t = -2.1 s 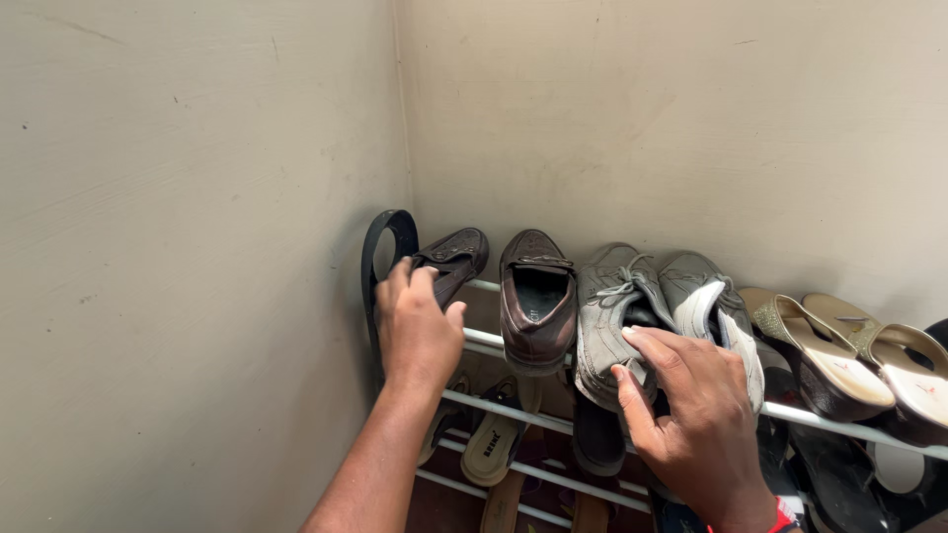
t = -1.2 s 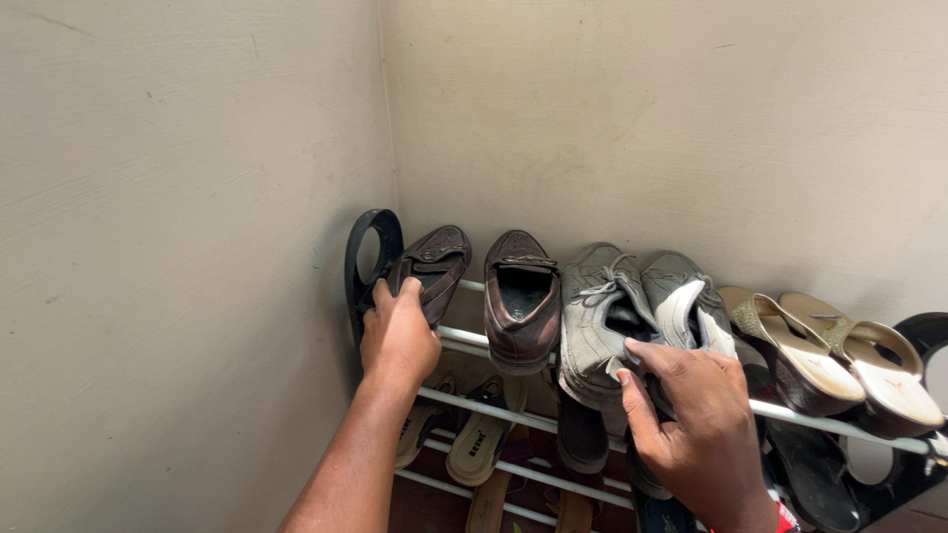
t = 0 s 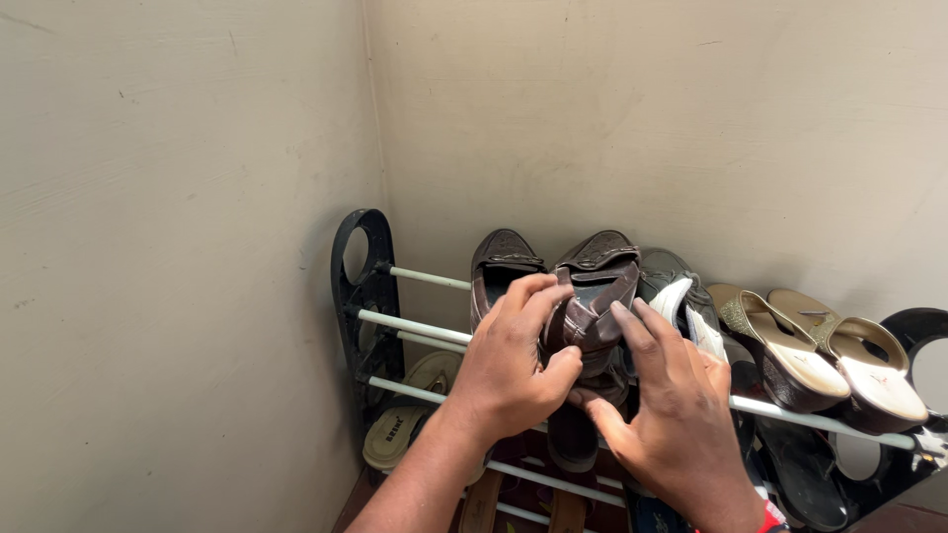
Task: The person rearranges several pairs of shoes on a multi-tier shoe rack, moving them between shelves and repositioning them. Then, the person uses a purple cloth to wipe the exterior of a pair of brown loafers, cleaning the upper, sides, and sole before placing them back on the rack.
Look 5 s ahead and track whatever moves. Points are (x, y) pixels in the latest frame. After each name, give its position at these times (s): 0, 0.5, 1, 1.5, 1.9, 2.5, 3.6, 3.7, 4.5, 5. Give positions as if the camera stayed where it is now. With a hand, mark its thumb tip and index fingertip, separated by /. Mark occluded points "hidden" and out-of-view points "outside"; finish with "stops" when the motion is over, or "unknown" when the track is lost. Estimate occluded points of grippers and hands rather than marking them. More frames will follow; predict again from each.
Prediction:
brown leather loafer: (595, 296) (585, 296) (582, 292) (581, 284) (539, 269) (481, 259) (497, 288) stops
brown leather loafer: (504, 275) (507, 285) (421, 241) (418, 265) (397, 281) stops
left hand: (572, 352)/(566, 289) (532, 361)/(501, 325) (408, 311)/(412, 269) (414, 321)/(385, 264) (560, 391)/(551, 305) (493, 346)/(489, 302) (522, 351)/(488, 277) (531, 345)/(510, 275) (521, 360)/(492, 298) (514, 358)/(499, 310)
right hand: (586, 405)/(625, 308) (543, 384)/(583, 297) (542, 384)/(570, 307) (553, 383)/(574, 310) (560, 383)/(559, 324) (550, 374)/(569, 308) (678, 409)/(724, 346) (668, 411)/(713, 343) (624, 405)/(655, 336) (573, 409)/(627, 340)

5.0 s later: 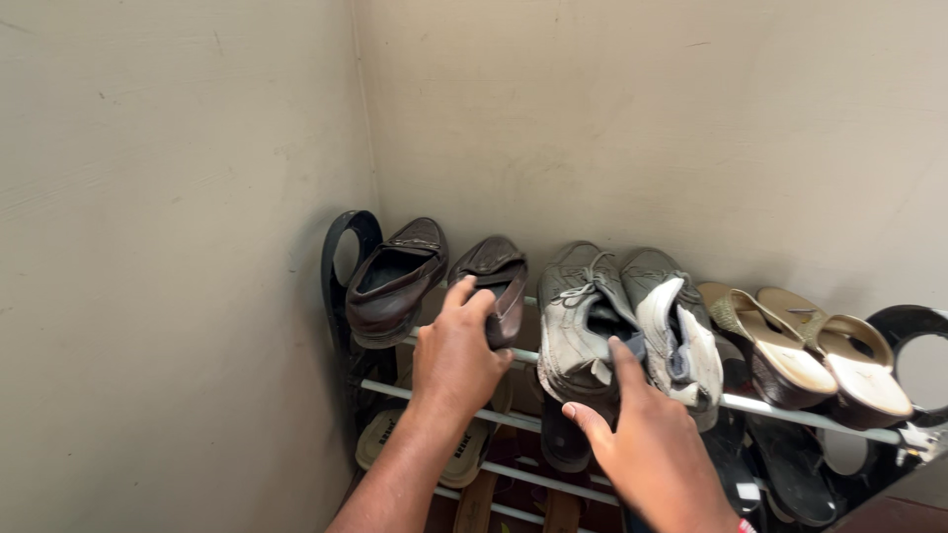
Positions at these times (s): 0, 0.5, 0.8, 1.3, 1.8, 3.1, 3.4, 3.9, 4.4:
brown leather loafer: (489, 286) (460, 228) (436, 214) (451, 217) (536, 223) (507, 232) (531, 238) (676, 284) (689, 325)
grey lace-up sneaker: (585, 318) (561, 314) (504, 298) (479, 301) (460, 303) stops
grey lace-up sneaker: (673, 332) (673, 332) (673, 332) (673, 332) (669, 327) (561, 310) (574, 316) (546, 316) (546, 316)
left hand: (508, 356)/(493, 308) (481, 313)/(458, 282) (466, 301)/(437, 274) (488, 314)/(458, 284) (556, 323)/(532, 291) (523, 332)/(492, 298) (546, 340)/(516, 303) (695, 401)/(669, 359) (724, 435)/(703, 388)
right hand: (567, 407)/(621, 338) (548, 390)/(575, 360) (492, 385)/(501, 360) (497, 391)/(500, 326) (655, 369)/(727, 307) (516, 381)/(573, 327) (526, 396)/(575, 323) (661, 427)/(682, 361) (724, 450)/(752, 363)

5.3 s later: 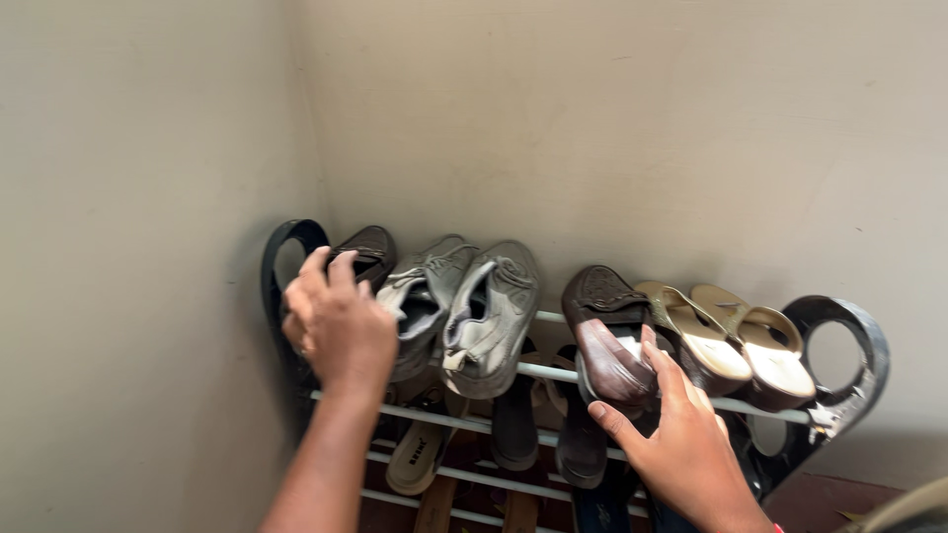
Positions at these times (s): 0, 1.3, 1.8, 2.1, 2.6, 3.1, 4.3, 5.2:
brown leather loafer: (355, 269) (391, 228) (589, 305) (597, 317) (581, 318) stops
grey lace-up sneaker: (422, 296) (422, 296) (422, 296) (422, 296) (417, 289) (418, 295) (332, 301) (332, 301)
grey lace-up sneaker: (490, 317) (490, 317) (490, 317) (490, 317) (490, 317) (490, 317) (490, 317) (479, 301)
left hand: (370, 289)/(353, 257) (379, 262)/(378, 256) (601, 331)/(588, 330) (598, 328)/(590, 303) (433, 326)/(409, 305) (418, 374)/(405, 325) (436, 329)/(395, 273) (478, 365)/(459, 321)
right hand: (591, 406)/(647, 333) (552, 375)/(596, 327) (570, 393)/(614, 301) (567, 403)/(610, 312) (544, 386)/(581, 297) (540, 378)/(588, 307) (539, 380)/(595, 311) (543, 381)/(597, 311)

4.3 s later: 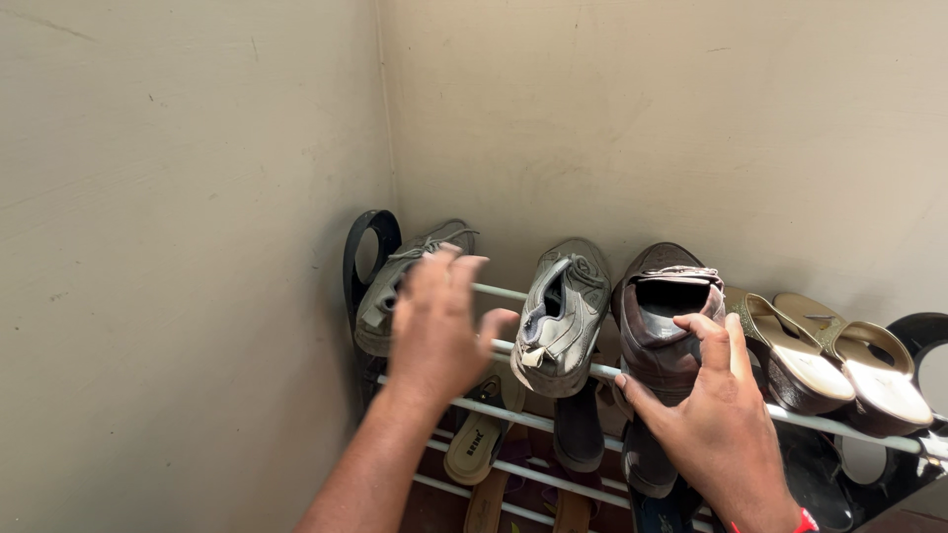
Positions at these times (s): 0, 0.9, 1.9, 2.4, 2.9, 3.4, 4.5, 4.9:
brown leather loafer: (664, 256) (664, 256) (664, 256) (654, 335) (651, 331) (616, 305) (572, 311) (573, 310)
brown leather loafer: (670, 320) (667, 316) (670, 316) (773, 293) (813, 336) (790, 334) (656, 329) (658, 330)
grey lace-up sneaker: (561, 315) (556, 296) (485, 299) stops
left hand: (513, 321)/(475, 262) (551, 361)/(536, 315) (541, 339)/(525, 279) (670, 376)/(635, 321) (702, 434)/(673, 353) (651, 396)/(641, 343) (592, 395)/(566, 334) (605, 386)/(576, 334)
right hand: (623, 382)/(689, 315) (626, 383)/(690, 315) (627, 378)/(676, 322) (722, 379)/(816, 343) (770, 413)/(858, 371) (754, 406)/(829, 365) (620, 400)/(663, 355) (626, 397)/(700, 318)

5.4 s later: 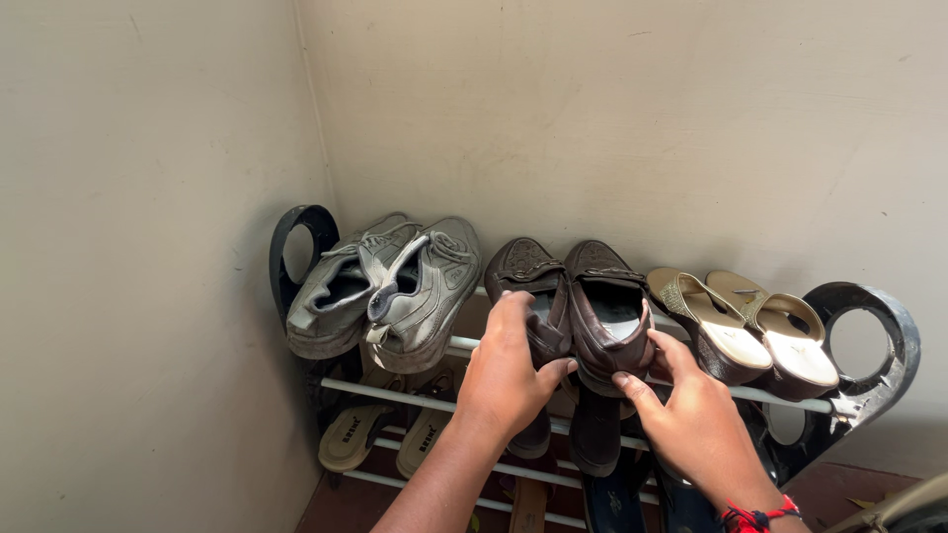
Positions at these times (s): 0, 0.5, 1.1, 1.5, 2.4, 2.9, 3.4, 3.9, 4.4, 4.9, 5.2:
dark sandal with tan straps: (530, 426) (530, 426) (530, 426) (530, 426) (525, 412) (523, 407) (522, 403) (470, 381) (353, 377) (339, 361) (336, 381)
left hand: (570, 370)/(527, 300) (569, 356)/(517, 303) (560, 357)/(518, 310) (554, 346)/(520, 292) (516, 446)/(504, 427) (533, 433)/(499, 404) (531, 417)/(505, 415) (459, 394)/(449, 396) (347, 398)/(345, 394) (374, 390)/(348, 381) (431, 376)/(400, 362)
right hand: (620, 372)/(651, 330) (587, 372)/(629, 335) (596, 386)/(649, 309) (701, 366)/(738, 325) (516, 453)/(518, 440) (592, 460)/(601, 411) (594, 458)/(611, 401) (578, 456)/(591, 402) (582, 436)/(630, 403) (594, 423)/(642, 394) (589, 418)/(633, 402)

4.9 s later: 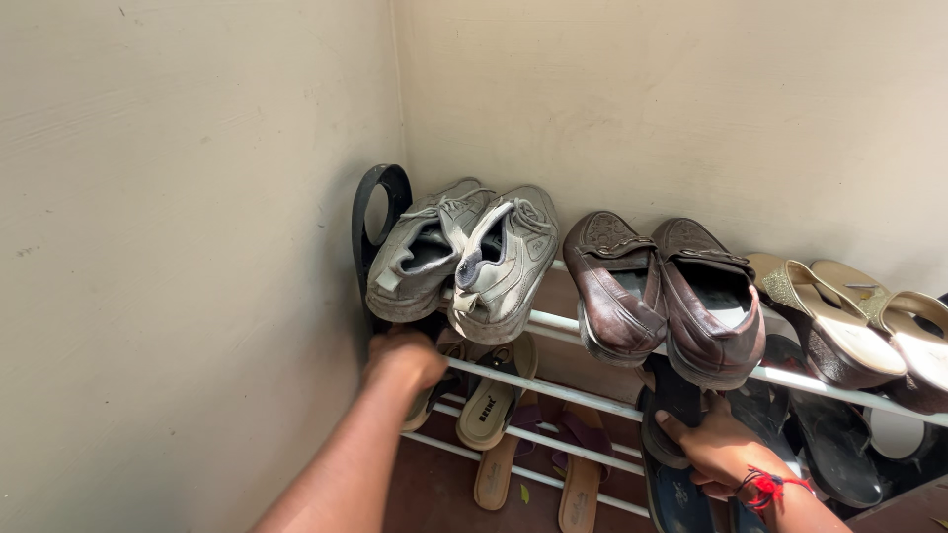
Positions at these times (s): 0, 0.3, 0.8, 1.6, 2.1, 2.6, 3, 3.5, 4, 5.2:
dark sandal with tan straps: (415, 329) (417, 349) stops
dark sandal with tan straps: (671, 407) (672, 405) (632, 399) (485, 369) (477, 363) (489, 362) (489, 360) (477, 359) (483, 366) (483, 366)
black flip-flop with red mark: (760, 412) (760, 412) (760, 412) (760, 412) (760, 412) (771, 415) (760, 412) (663, 388) (567, 362) (564, 362)
left hand: (442, 360)/(415, 349) (505, 352)/(471, 336) (572, 388)/(536, 401) (482, 360)/(483, 385) (479, 353)/(456, 360) (557, 414)/(522, 386) (496, 431)/(492, 405) (485, 430)/(480, 410) (557, 454)/(552, 387) (555, 438)/(536, 411)
right hand: (667, 417)/(720, 393) (665, 411)/(711, 400) (618, 421)/(635, 443) (634, 438)/(624, 430) (710, 448)/(726, 445) (731, 467)/(791, 444) (721, 458)/(763, 451) (629, 417)/(677, 412) (565, 419)/(589, 397) (789, 461)/(829, 449)

